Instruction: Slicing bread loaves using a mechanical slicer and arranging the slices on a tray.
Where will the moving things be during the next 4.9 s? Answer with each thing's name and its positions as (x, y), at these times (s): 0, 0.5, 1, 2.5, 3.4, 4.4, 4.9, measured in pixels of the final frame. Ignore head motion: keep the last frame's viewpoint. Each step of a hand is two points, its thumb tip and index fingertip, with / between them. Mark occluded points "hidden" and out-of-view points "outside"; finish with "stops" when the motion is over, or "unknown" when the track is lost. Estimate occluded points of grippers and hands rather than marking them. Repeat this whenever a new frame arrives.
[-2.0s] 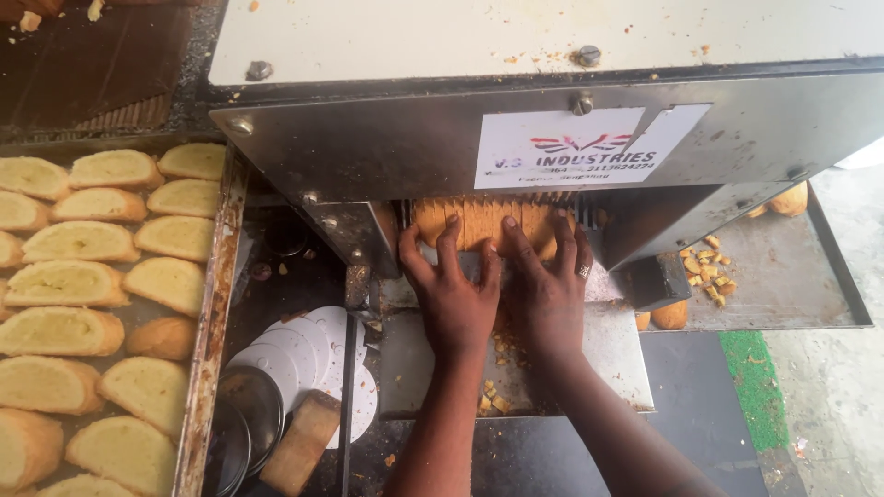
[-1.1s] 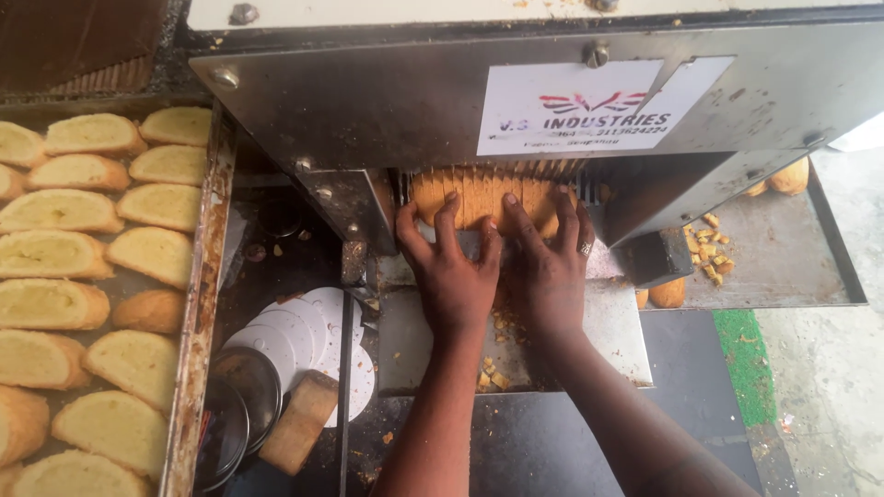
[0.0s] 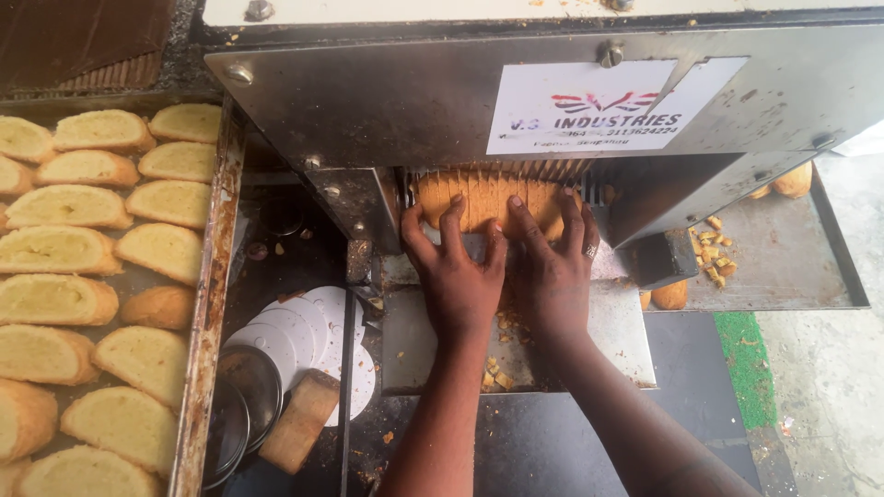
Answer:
right hand: (512, 248)/(511, 206) (512, 248)/(511, 206) (511, 248)/(510, 203) (509, 252)/(509, 204) (508, 253)/(508, 207) (504, 262)/(507, 212) (501, 269)/(505, 214)

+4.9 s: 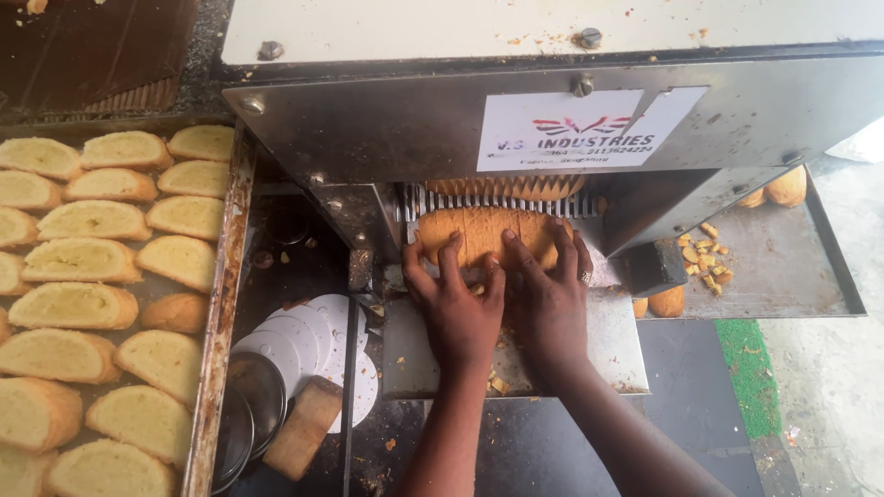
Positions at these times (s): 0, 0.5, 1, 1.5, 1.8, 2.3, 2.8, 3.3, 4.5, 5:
sliced golden bread loaf: (489, 235) (487, 242) (502, 249) (499, 251) (494, 254) (499, 257) (495, 263) (501, 277) (538, 371) hidden
left hand: (495, 263)/(458, 237) (487, 267)/(456, 243) (483, 300)/(458, 242) (483, 304)/(455, 244) (479, 311)/(452, 249) (483, 305)/(431, 259) (465, 312)/(452, 224) (451, 302)/(455, 234) (415, 362)/(443, 242) unknown
right hand: (505, 289)/(508, 235) (507, 288)/(507, 242) (635, 270)/(639, 253) (658, 252)/(618, 285) (643, 257)/(624, 264) (588, 321)/(598, 268) (528, 300)/(525, 224) (528, 308)/(524, 236) (608, 407)/(622, 265) unknown

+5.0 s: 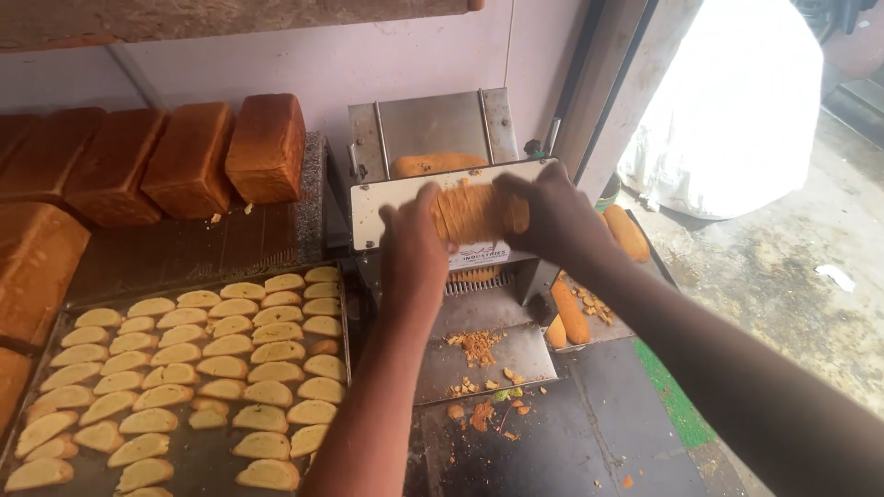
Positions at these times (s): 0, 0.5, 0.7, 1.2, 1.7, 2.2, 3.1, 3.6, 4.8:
sliced golden bread loaf: (478, 213) (466, 180) (467, 185) (462, 186) (476, 183) stops
small stack of bread slices: hidden hidden hidden hidden (423, 202) (402, 198) (225, 303) (79, 483) outside
left hand: (445, 244)/(431, 187) (448, 209)/(434, 154) (449, 214)/(435, 165) (443, 220)/(425, 170) (426, 229)/(410, 185) (395, 227)/(392, 180) (209, 298)/(238, 295) (95, 484)/(123, 485) outside
right hand: (505, 242)/(494, 181) (500, 206)/(486, 157) (497, 209)/(482, 163) (502, 214)/(490, 162) (445, 208)/(445, 189) (384, 211)/(422, 189) (232, 300)/(242, 299) outside/(77, 479) outside

